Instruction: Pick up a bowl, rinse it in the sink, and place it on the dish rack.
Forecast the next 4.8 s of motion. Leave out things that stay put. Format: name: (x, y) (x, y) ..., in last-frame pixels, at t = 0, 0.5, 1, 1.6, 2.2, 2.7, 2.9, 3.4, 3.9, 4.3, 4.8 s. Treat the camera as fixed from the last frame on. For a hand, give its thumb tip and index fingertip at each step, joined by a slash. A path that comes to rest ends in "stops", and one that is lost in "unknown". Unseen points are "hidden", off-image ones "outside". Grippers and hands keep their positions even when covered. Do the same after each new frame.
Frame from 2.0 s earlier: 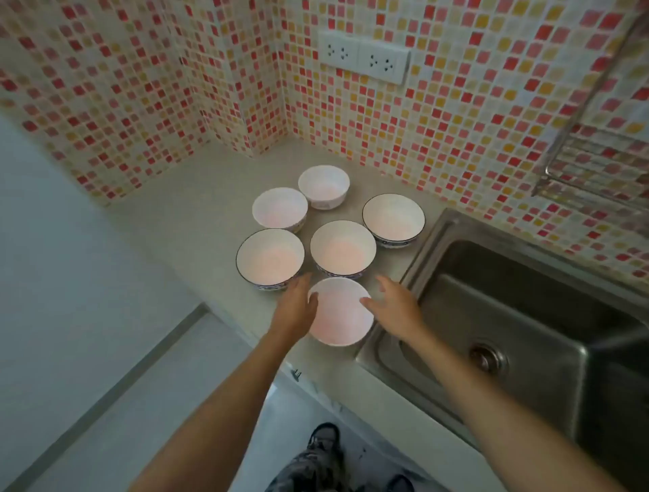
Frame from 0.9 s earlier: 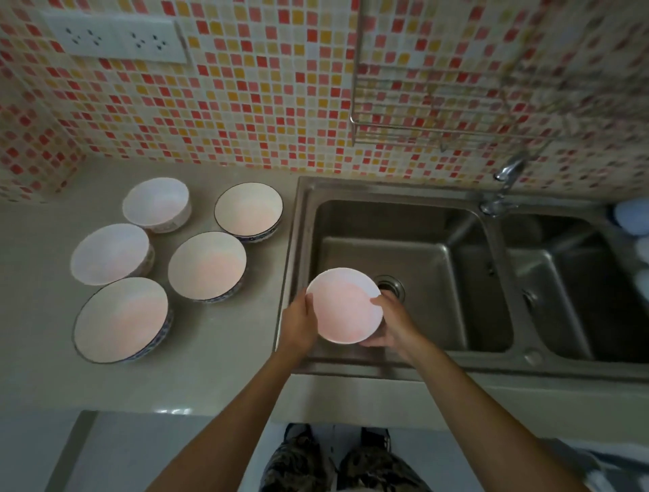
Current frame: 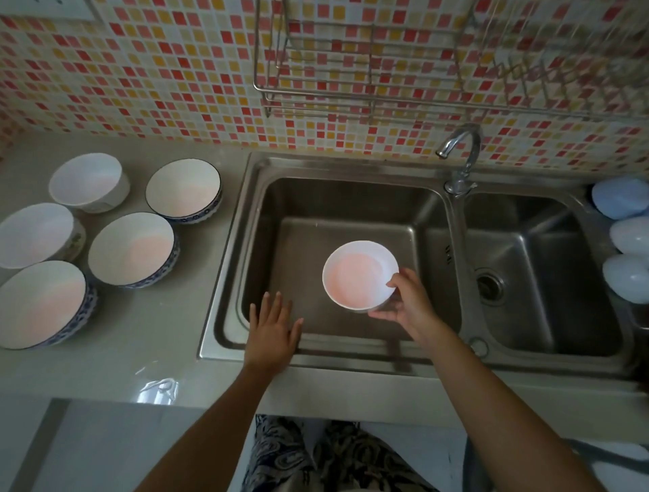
white bowl with bear cartoons: (360, 276) (372, 275) (372, 281) (360, 287) (379, 236) (441, 168) (473, 98) (443, 28) (411, 52) (422, 56) (422, 57)
left hand: (300, 318)/(289, 297) (300, 318)/(284, 295) (300, 317)/(282, 293) (297, 317)/(281, 294) (310, 255)/(300, 225) (362, 108)/(356, 51) (360, 119)/(354, 61) (367, 132)/(354, 59) (368, 138)/(356, 59) (367, 140)/(358, 58) (193, 201)/(158, 155)
right hand: (386, 285)/(388, 274) (386, 282)/(400, 268) (367, 293)/(392, 269) (376, 323)/(361, 281) (375, 255)/(407, 221) (504, 171)/(473, 172) (553, 97)/(518, 99) (437, 31)/outside (412, 92)/(416, 25) (416, 67)/(421, 25) (255, 133)/(253, 98)

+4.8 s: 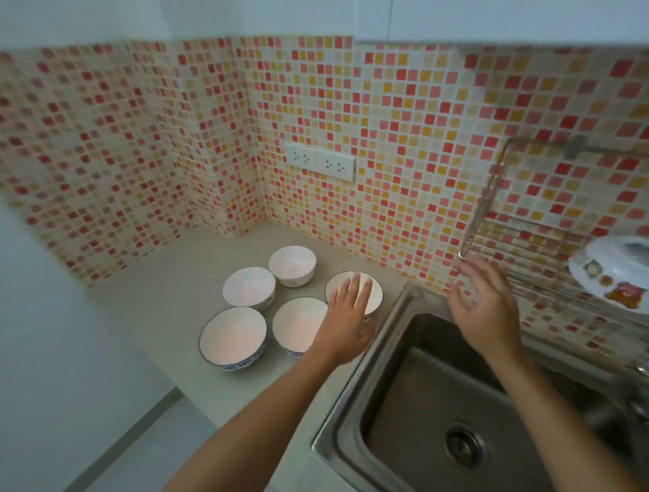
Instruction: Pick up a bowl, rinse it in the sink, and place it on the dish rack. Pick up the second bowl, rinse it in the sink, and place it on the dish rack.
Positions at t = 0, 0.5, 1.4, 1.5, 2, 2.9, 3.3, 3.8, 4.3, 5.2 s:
white bowl with green cartoon print: (249, 288) (249, 288) (256, 270) (271, 268) (386, 313) (513, 464) (508, 472) (493, 467) (539, 442) (615, 268)
left hand: (379, 316)/(371, 276) (245, 284)/(233, 264) (225, 273)/(230, 269) (238, 269)/(245, 265) (355, 300)/(358, 292) (417, 459)/(402, 428) (418, 460)/(400, 425) (417, 459)/(400, 424) (428, 448)/(413, 408) (492, 288)/(493, 248)
right hand: (453, 289)/(459, 265) (265, 296)/(272, 279) (267, 276)/(281, 268) (275, 275)/(291, 268) (398, 337)/(411, 314) (528, 491)/(547, 460) outside/(547, 475) outside/(507, 463) (512, 458)/(560, 442) outside/(644, 279)

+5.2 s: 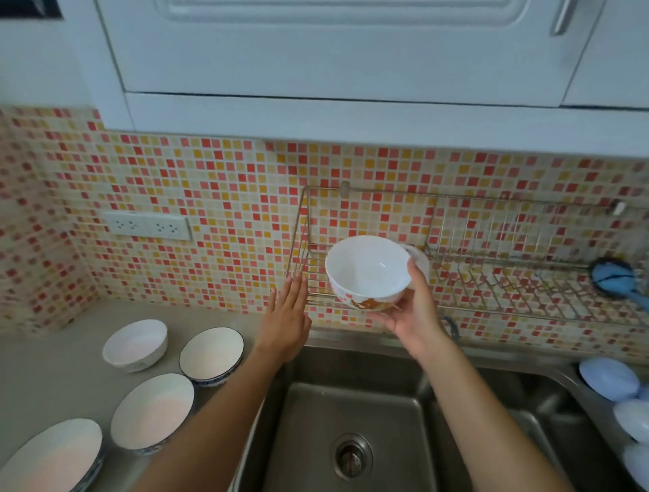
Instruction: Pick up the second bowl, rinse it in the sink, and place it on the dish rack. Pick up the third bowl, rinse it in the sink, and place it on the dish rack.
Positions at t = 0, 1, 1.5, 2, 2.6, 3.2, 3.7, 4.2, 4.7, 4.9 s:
white bowl with bear cartoons: (419, 264) (419, 264) (419, 264) (401, 267) (399, 273) stops
white bowl with green cartoon print: (368, 272) (329, 256) (334, 255) (343, 262) stops
white bowl with bear and red dots: (136, 345) (136, 345) (136, 345) (136, 345) (136, 345) (136, 345) (134, 342) (145, 333) (255, 345) (304, 373)
left hand: (312, 308)/(305, 276) (310, 310)/(304, 276) (340, 277)/(328, 248) (354, 270)/(325, 241) (286, 264)/(267, 235) (77, 343)/(60, 332) (112, 346)/(103, 346) (107, 333)/(115, 322) (224, 334)/(228, 329) (264, 366)/(268, 361)
right hand: (401, 263)/(393, 273) (335, 289)/(336, 246) (367, 264)/(382, 239) (390, 274)/(419, 252) (334, 279)/(350, 247) (138, 342)/(154, 323) (146, 351)/(166, 338) (165, 336)/(170, 327) (269, 360)/(274, 337) (319, 392)/(323, 363)

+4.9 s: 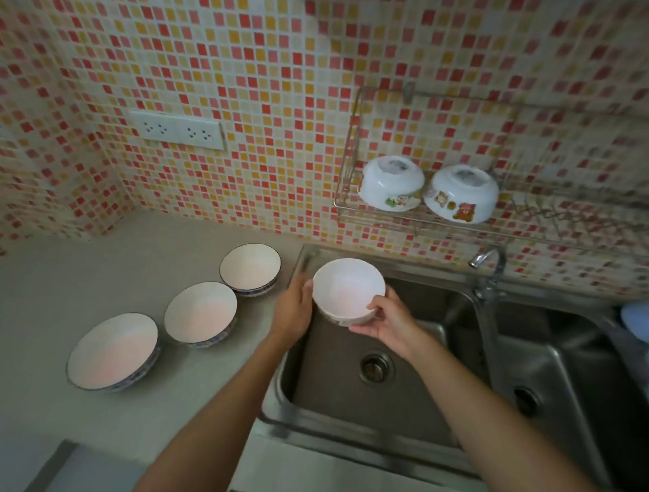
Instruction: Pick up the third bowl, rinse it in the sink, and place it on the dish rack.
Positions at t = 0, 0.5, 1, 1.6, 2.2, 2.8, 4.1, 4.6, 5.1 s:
white bowl with bear and red dots: (349, 291) (401, 351) (405, 375) (396, 378) (430, 299) (459, 159) (399, 172) (395, 177) (392, 177)
left hand: (311, 281)/(313, 277) (342, 402)/(322, 373) (340, 399)/(318, 372) (331, 400)/(316, 373) (366, 249)/(361, 217) (370, 219)/(365, 190) (393, 201)/(381, 169) (403, 192)/(388, 157) (407, 191)/(388, 150)
right hand: (365, 309)/(366, 284) (414, 366)/(424, 335) (403, 397)/(415, 351) (415, 423)/(391, 374) (467, 280)/(463, 275) (498, 142)/(499, 139) (444, 191)/(466, 158) (453, 200)/(477, 177) (458, 193)/(479, 171)

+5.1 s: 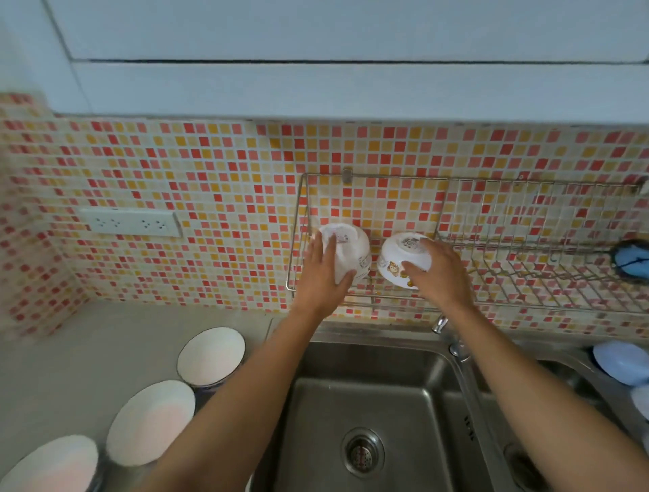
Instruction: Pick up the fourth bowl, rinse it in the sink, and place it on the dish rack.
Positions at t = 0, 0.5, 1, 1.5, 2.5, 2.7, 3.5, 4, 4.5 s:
blue floral patterned bowl: (53, 468) (53, 468) (53, 488) outside (291, 413) (338, 425) (399, 459) (383, 458) (391, 449)
left hand: (355, 268)/(333, 231) (196, 341)/(175, 313) outside outside (248, 391)/(262, 390) (285, 414)/(299, 418) outside/(296, 489) outside/(298, 485) outside/(299, 478)
right hand: (405, 263)/(422, 240) (258, 336)/(256, 324) outside outside (306, 426)/(304, 420) (358, 441)/(356, 434) (393, 483)/(410, 459) outside/(400, 440) (389, 457)/(410, 446)

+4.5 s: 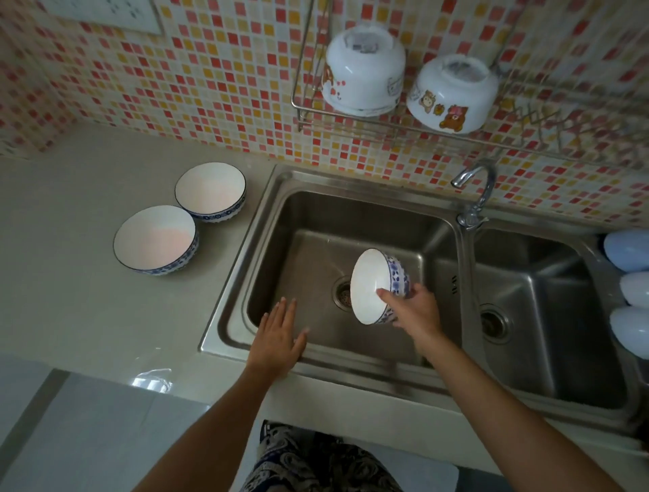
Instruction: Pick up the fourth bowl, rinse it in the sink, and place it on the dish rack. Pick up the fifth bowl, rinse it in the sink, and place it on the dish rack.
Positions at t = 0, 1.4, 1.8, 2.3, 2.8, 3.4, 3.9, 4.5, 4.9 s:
blue floral patterned bowl: (379, 287) (557, 23) (497, 13) (452, 84) (446, 95) (449, 93) (440, 94) stops
left hand: (307, 326)/(293, 298) (384, 128)/(379, 80) (383, 129)/(378, 82) (383, 129)/(380, 78) (387, 126)/(379, 80) (384, 87)/(375, 38) (375, 81)/(362, 37) (292, 129)/(267, 68) (126, 224)/(91, 207)
right hand: (377, 291)/(398, 287) (561, 39)/(577, 37) (473, 67)/outside (454, 122)/(481, 51) (449, 141)/(460, 65) (451, 105)/(501, 59) (444, 106)/(482, 61) (357, 138)/(384, 91) (197, 220)/(216, 191)

